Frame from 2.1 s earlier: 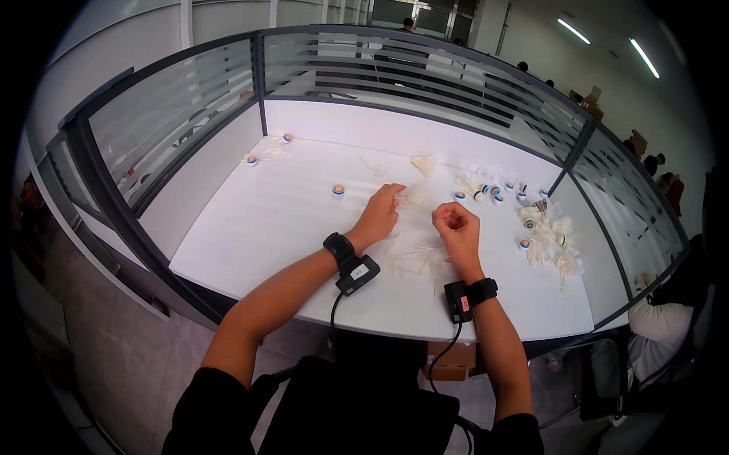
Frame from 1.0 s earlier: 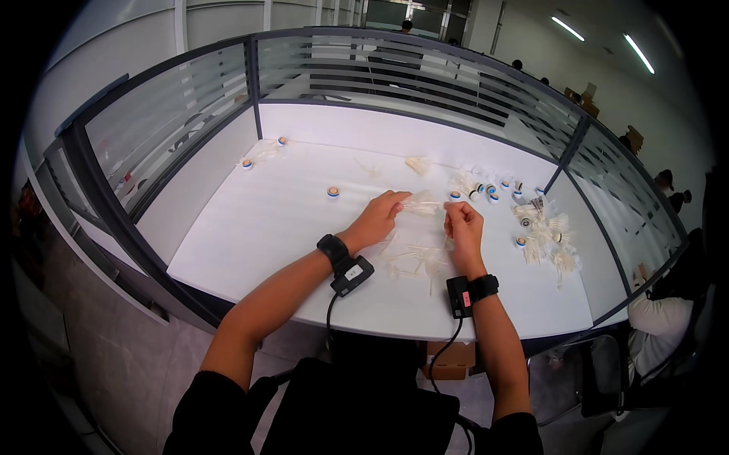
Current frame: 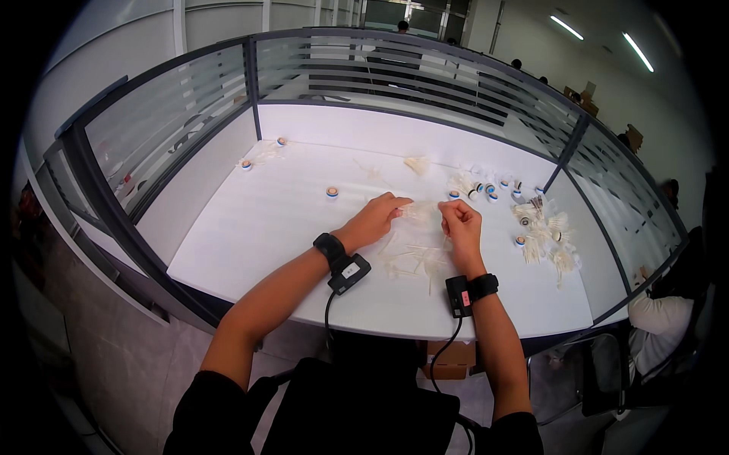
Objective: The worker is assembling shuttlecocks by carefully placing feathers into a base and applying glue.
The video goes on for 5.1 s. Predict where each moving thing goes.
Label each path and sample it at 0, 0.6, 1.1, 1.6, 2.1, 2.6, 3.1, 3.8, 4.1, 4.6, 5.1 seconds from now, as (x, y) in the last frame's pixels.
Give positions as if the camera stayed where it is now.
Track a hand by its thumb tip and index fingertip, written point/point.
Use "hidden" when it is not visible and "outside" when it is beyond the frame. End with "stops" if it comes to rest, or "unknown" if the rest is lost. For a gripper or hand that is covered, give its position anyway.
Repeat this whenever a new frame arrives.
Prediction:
white feather shuttlecock with blue band: (418, 210) (413, 202) (411, 202) (408, 199) (414, 199) (416, 198) (415, 199) (416, 200) (415, 201) (414, 202) (402, 191)
left hand: (398, 211)/(411, 199) (396, 199)/(403, 187) (395, 198)/(399, 188) (395, 197)/(397, 187) (401, 196)/(404, 189) (404, 198)/(405, 186) (403, 200)/(402, 188) (405, 204)/(405, 191) (403, 202)/(404, 187) (404, 205)/(407, 191) (405, 194)/(403, 181)
right hand: (441, 202)/(438, 208) (433, 205)/(433, 213) (430, 207)/(432, 218) (422, 215)/(424, 222) (435, 202)/(431, 211) (437, 199)/(433, 208) (437, 200)/(432, 214) (440, 199)/(438, 220) (437, 201)/(431, 213) (432, 205)/(428, 214) (423, 210)/(420, 218)

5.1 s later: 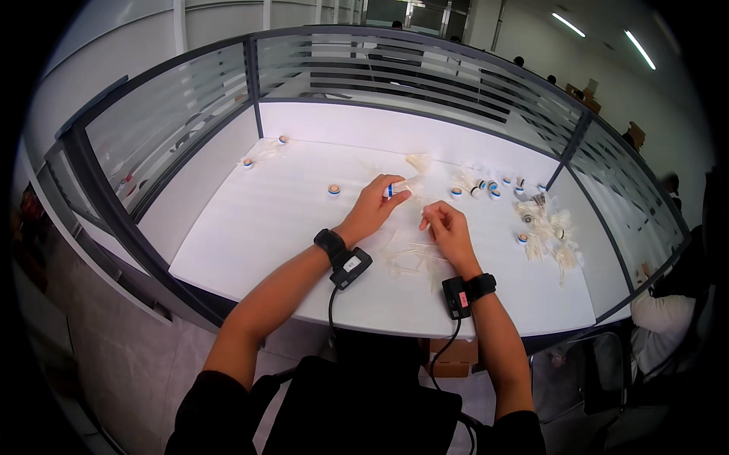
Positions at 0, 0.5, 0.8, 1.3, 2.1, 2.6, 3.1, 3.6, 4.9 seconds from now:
white feather shuttlecock with blue band: (404, 189) (405, 189) (400, 191) (403, 193) (411, 194) (415, 196) (415, 198) (415, 198) (405, 174)
left hand: (407, 191)/(405, 178) (408, 197)/(403, 178) (408, 200)/(402, 179) (412, 201)/(407, 182) (410, 198)/(412, 180) (410, 205)/(418, 185) (406, 206)/(413, 190) (406, 205)/(412, 191) (399, 182)/(399, 182)
right hand: (425, 207)/(422, 215) (433, 201)/(430, 204) (435, 203)/(430, 204) (440, 200)/(433, 200) (440, 202)/(440, 200) (431, 202)/(429, 205) (429, 204)/(433, 203) (429, 205)/(431, 204) (404, 242)/(405, 234)

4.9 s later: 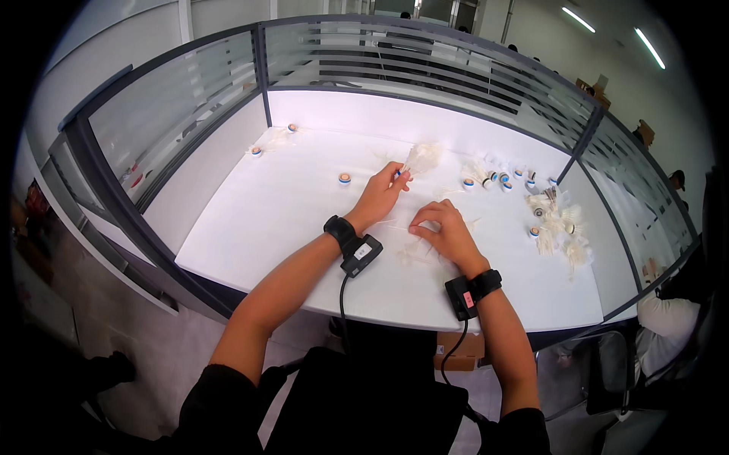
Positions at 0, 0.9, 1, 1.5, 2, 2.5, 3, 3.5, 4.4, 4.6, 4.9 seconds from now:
white feather shuttlecock with blue band: (416, 163) (417, 166) (420, 168) (419, 165) (418, 177) (421, 182) (423, 189) stops
single white feather: (408, 230) (427, 199) (428, 202) (434, 200) (455, 180) (439, 202) (429, 197) (429, 198) (434, 195) hidden hidden
left hand: (409, 171)/(410, 171) (409, 178)/(408, 167) (411, 180)/(411, 170) (409, 179)/(414, 169) (407, 180)/(416, 168) (398, 179)/(416, 166) (401, 184)/(424, 174) (403, 185)/(425, 177) (399, 183)/(420, 169) (402, 185)/(424, 173) (404, 185)/(425, 174)
right hand: (414, 232)/(415, 223) (431, 200)/(435, 199) (430, 202)/(434, 202) (439, 202)/(434, 193) (453, 187)/(455, 181) (438, 197)/(438, 200) (435, 199)/(432, 202) (435, 201)/(432, 203) (439, 193)/(437, 201) stops

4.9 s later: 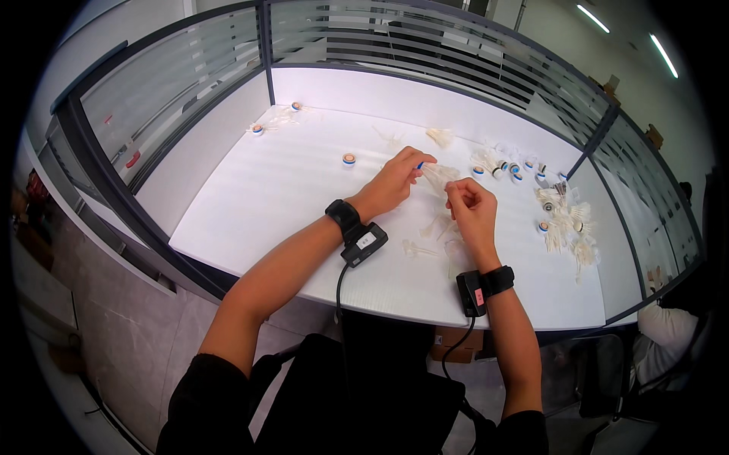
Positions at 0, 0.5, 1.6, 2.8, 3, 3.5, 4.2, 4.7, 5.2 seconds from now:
single white feather: hidden hidden hidden (447, 213) (457, 196) (460, 191) (452, 188) (443, 188) (441, 186)
left hand: (413, 170)/(436, 159) (417, 169)/(437, 157) (417, 171)/(439, 159) (416, 171)/(427, 157) (415, 170)/(426, 157) (416, 168)/(426, 153) (405, 163)/(420, 151) (403, 168)/(426, 155) (409, 172)/(437, 162)
right hand: (448, 182)/(445, 190) (450, 183)/(447, 191) (452, 180)/(450, 186) (448, 204)/(452, 203) (461, 187)/(464, 184) (462, 183)/(468, 173) (450, 185)/(450, 190) (446, 189)/(449, 198) (444, 190)/(447, 199)

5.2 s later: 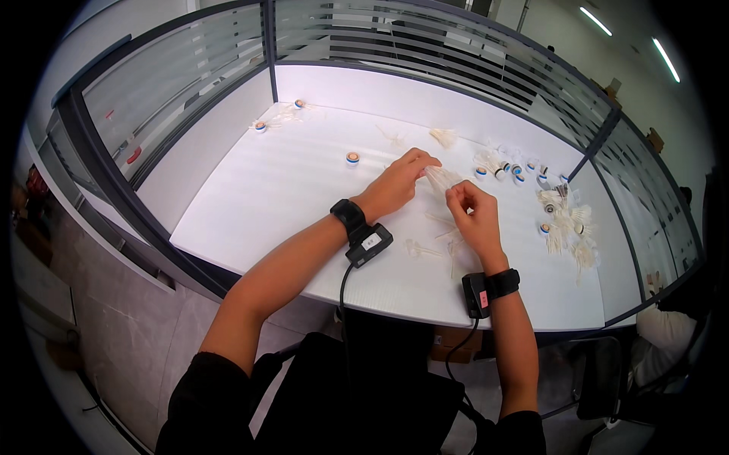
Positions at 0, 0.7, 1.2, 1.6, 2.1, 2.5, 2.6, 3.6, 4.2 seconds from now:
white feather shuttlecock with blue band: (441, 179) (451, 179) (509, 201) (556, 274) (570, 259) (582, 247) (582, 247) (582, 247) hidden
cork base with blue band: (481, 173) (481, 173) (481, 173) (481, 173) (481, 173) (481, 173) (481, 173) (475, 173) (465, 146)
left hand: (412, 171)/(441, 162) (420, 174)/(447, 164) (421, 161)/(422, 144) (429, 159)/(432, 152) (414, 156)/(417, 147) (384, 187)/(366, 156) (409, 193)/(392, 164) (362, 143)/(358, 140) (389, 151)/(379, 164)
right hand: (448, 190)/(451, 199) (454, 187)/(456, 199) (523, 211)/(514, 219) (573, 272)/(566, 274) (487, 322)/(492, 318) (480, 320)/(503, 305) (483, 326)/(510, 308) (463, 185)/(478, 165) (475, 189)/(478, 186)

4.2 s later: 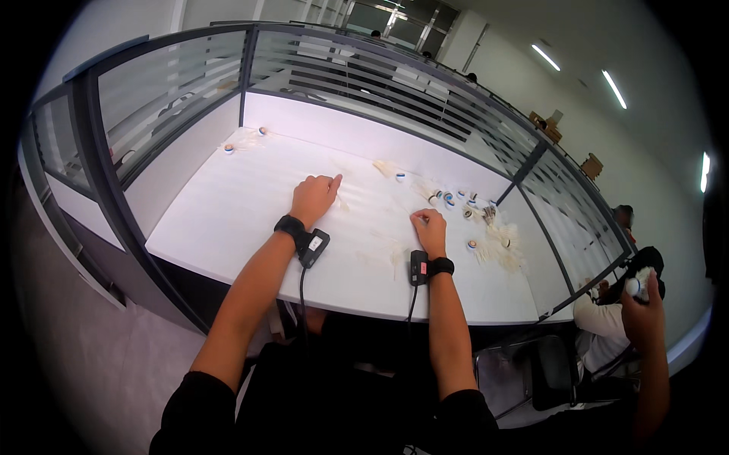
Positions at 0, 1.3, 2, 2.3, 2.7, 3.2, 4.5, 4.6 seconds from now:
left hand: (341, 181)/(331, 192) (345, 185)/(350, 174) (336, 194)/(341, 188) (336, 203)/(339, 195) (333, 196)/(331, 184) (340, 205)/(353, 189) (341, 194)/(338, 188) (342, 196)/(338, 190)
right hand: (412, 215)/(416, 213) (445, 245)/(457, 241) (403, 247)/(426, 230) (386, 248)/(410, 228) (383, 248)/(397, 225) (387, 249)/(395, 235) (398, 242)/(400, 235) (398, 241)/(400, 234)

